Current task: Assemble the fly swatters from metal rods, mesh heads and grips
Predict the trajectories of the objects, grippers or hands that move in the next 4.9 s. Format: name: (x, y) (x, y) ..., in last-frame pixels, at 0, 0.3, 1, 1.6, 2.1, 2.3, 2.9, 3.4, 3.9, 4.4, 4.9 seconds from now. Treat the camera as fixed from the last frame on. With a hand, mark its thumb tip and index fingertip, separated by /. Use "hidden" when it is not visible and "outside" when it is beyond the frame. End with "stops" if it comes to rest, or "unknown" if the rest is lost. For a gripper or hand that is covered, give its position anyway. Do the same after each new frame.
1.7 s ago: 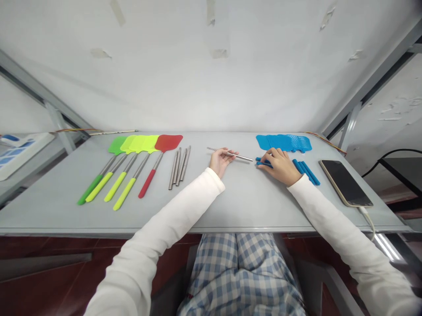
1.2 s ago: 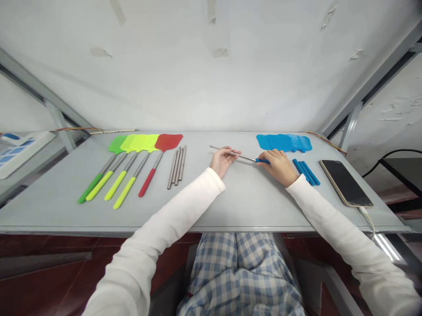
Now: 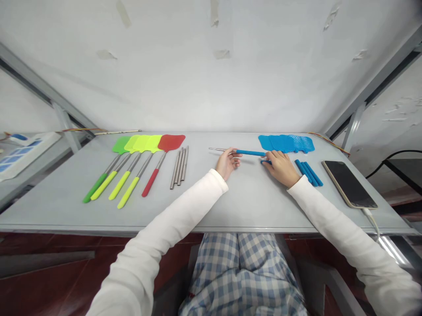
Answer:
metal rod: (223, 150) (223, 150) (225, 146) (226, 136) (258, 158) (258, 156) (256, 151) (254, 152) (255, 154) (248, 147) (159, 155)
blue grip: (251, 153) (248, 152) (231, 170) (224, 166) (222, 153) (222, 154) (221, 157) (216, 160) (214, 162) (207, 164) hidden
blue grip: (265, 161) (272, 162) (291, 165) stops
blue mesh swatter head: (268, 142) (268, 142) (256, 158) (257, 154) (271, 141) (275, 137) (288, 138) (289, 142) (289, 146) (279, 133) (164, 135)
left hand: (234, 146)/(238, 150) (231, 147)/(235, 150) (231, 144)/(230, 156) (229, 140)/(232, 138) (241, 157)/(250, 158) (241, 157)/(250, 155) (240, 156)/(248, 149) (240, 157)/(247, 149) (239, 160)/(250, 152) (237, 152)/(240, 144) (164, 170)/(161, 154)
right hand: (264, 161)/(262, 158) (285, 155)/(283, 154) (255, 169)/(258, 163) (260, 164)/(260, 152) (282, 143)/(282, 145) (279, 145)/(282, 147) (275, 145)/(278, 139) (270, 149)/(273, 149) (268, 153)/(270, 155) (265, 151)/(265, 154) (260, 158)/(263, 159)

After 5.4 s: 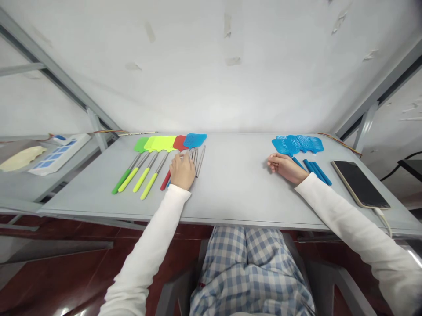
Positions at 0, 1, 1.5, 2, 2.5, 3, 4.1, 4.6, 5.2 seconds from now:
metal rod: (200, 162) (241, 152) (238, 156) (237, 156) (237, 156) (237, 158) (245, 147) (250, 153) (253, 153)
blue grip: (298, 163) (275, 163) (270, 160) (269, 158) (270, 158) (264, 165) (213, 158) (217, 160) (218, 161)
blue mesh swatter head: (281, 146) (281, 146) (281, 146) (281, 146) (281, 146) (281, 146) (271, 148) (277, 132) (284, 142)
left hand: (191, 162)/(190, 155) (247, 157)/(245, 154) (246, 158)/(243, 156) (245, 158)/(241, 155) (245, 158)/(241, 155) (255, 162)/(249, 162) (241, 151)/(235, 150) (244, 157)/(243, 155) (244, 158)/(242, 155)
right hand: (267, 158)/(271, 160) (270, 165)/(272, 156) (267, 162)/(264, 160) (268, 159)/(265, 157) (268, 159)/(265, 157) (259, 167)/(256, 163) (273, 157)/(271, 148) (283, 142)/(285, 145) (270, 153)/(274, 150)

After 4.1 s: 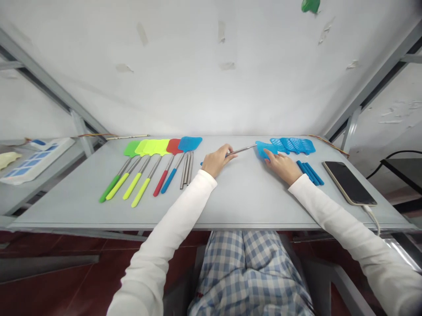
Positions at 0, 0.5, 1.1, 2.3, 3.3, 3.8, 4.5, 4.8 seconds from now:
metal rod: (241, 150) (247, 156) (250, 156) (252, 157) (251, 157) (248, 158) (160, 159) (163, 164)
blue grip: (210, 162) (213, 163) (214, 165) (210, 171) (210, 173) (207, 176) (164, 183) (152, 185)
blue mesh swatter head: (266, 150) (271, 135) (279, 144) (282, 146) (278, 145) (274, 145) (167, 142) (170, 145)
left hand: (237, 154)/(231, 153) (240, 160)/(239, 158) (240, 161)/(238, 158) (243, 163)/(243, 161) (243, 163)/(244, 160) (240, 163)/(239, 163) (159, 169)/(158, 163) (176, 171)/(178, 165)
right hand: (268, 160)/(266, 151) (278, 145)/(280, 148) (265, 155)/(269, 152) (264, 158)/(266, 156) (272, 151)/(272, 145) (269, 153)/(266, 149) (265, 157)/(262, 159) (264, 159)/(261, 164)

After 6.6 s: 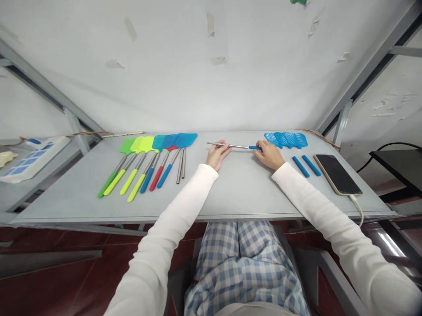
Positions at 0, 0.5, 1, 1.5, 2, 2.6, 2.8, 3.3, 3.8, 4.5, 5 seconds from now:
metal rod: (228, 146) (228, 144) (225, 143) (217, 133) (241, 143) (242, 143) (242, 143) (240, 145) (239, 145) (151, 155) (143, 160)
blue grip: (256, 147) (255, 146) (249, 149) (227, 156) (210, 153) (208, 156) (208, 157) (205, 158) (202, 161) (131, 182) (134, 180)
blue mesh swatter head: (273, 139) (273, 139) (273, 139) (256, 145) (263, 137) (265, 130) (266, 130) (265, 135) (262, 132) (162, 141) (150, 142)
left hand: (227, 145)/(224, 142) (226, 143)/(224, 141) (238, 144)/(238, 145) (219, 132)/(226, 138) (233, 149)/(236, 143) (233, 150)/(235, 144) (233, 149)/(235, 144) (232, 150)/(234, 147) (231, 149)/(232, 148) (156, 166)/(150, 155) (169, 160)/(171, 152)
right hand: (259, 151)/(255, 148) (256, 149)/(253, 146) (248, 151)/(245, 149) (254, 153)/(257, 145) (262, 141)/(264, 145) (260, 137)/(263, 137) (260, 137)/(262, 137) (254, 143)/(256, 142) (252, 142)/(252, 144) (249, 151)/(248, 150) (247, 152)/(247, 152)

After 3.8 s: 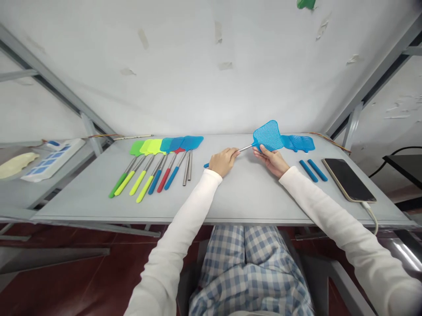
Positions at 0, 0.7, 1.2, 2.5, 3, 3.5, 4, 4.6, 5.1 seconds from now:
metal rod: (245, 148) (159, 158) (151, 163) stops
metal rod: (190, 166) (190, 166) (190, 166) (231, 150) (229, 151) (223, 148) (220, 143) (245, 153) (245, 150)
blue grip: (208, 164) (140, 184) stops
blue grip: (309, 171) (309, 171) (309, 171) (264, 155) (253, 158) (244, 158) (223, 167) (213, 157) (211, 159)
blue mesh swatter head: (268, 136) (169, 144) (158, 145) stops
blue mesh swatter head: (292, 143) (292, 143) (292, 143) (292, 143) (292, 143) (289, 141) (283, 145) (282, 132) (270, 137)
left hand: (237, 153)/(237, 152) (163, 169)/(157, 158) (176, 163)/(177, 155) (231, 150)/(230, 151) (243, 154)/(240, 154) (236, 145)/(235, 151) (223, 140)/(227, 146) (236, 156)/(239, 152) (236, 155)/(238, 150)
right hand: (258, 146)/(258, 148) (254, 154)/(253, 154) (253, 155)/(252, 156) (263, 158)/(262, 156) (252, 158)/(250, 157) (274, 146)/(279, 140) (280, 150)/(285, 145) (287, 137)/(284, 132) (267, 146)/(273, 144)

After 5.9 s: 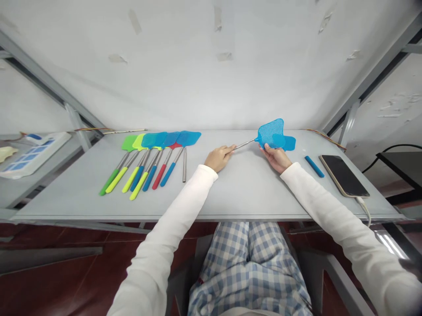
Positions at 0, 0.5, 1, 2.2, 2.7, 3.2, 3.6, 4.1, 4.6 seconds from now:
metal rod: (244, 145) (243, 146) (243, 147) (243, 144) (155, 142) (145, 150) (137, 157) stops
metal rod: (185, 165) (185, 165) (185, 165) (185, 165) (185, 165) (185, 165) (186, 153) (220, 168) (238, 148)
blue grip: (214, 155) (225, 155) hidden (205, 161) (180, 167) (152, 173) (128, 179) stops
blue grip: (315, 167) (315, 167) (315, 167) (315, 167) (315, 167) (315, 167) (315, 167) (300, 159) (288, 152)
blue mesh swatter head: (271, 133) (268, 134) (268, 133) (268, 131) (166, 116) (157, 128) (149, 138) stops
left hand: (233, 152)/(237, 146) (233, 152)/(237, 148) (232, 152)/(236, 153) (235, 150)/(234, 148) (156, 153)/(152, 150) unknown
right hand: (263, 144)/(265, 141) (262, 144)/(265, 143) (261, 146)/(270, 151) (260, 144)/(263, 146) (260, 148)/(263, 148) (259, 149)/(263, 149) (273, 148)/(273, 146) (292, 153)/(292, 150) (290, 154)/(285, 152)

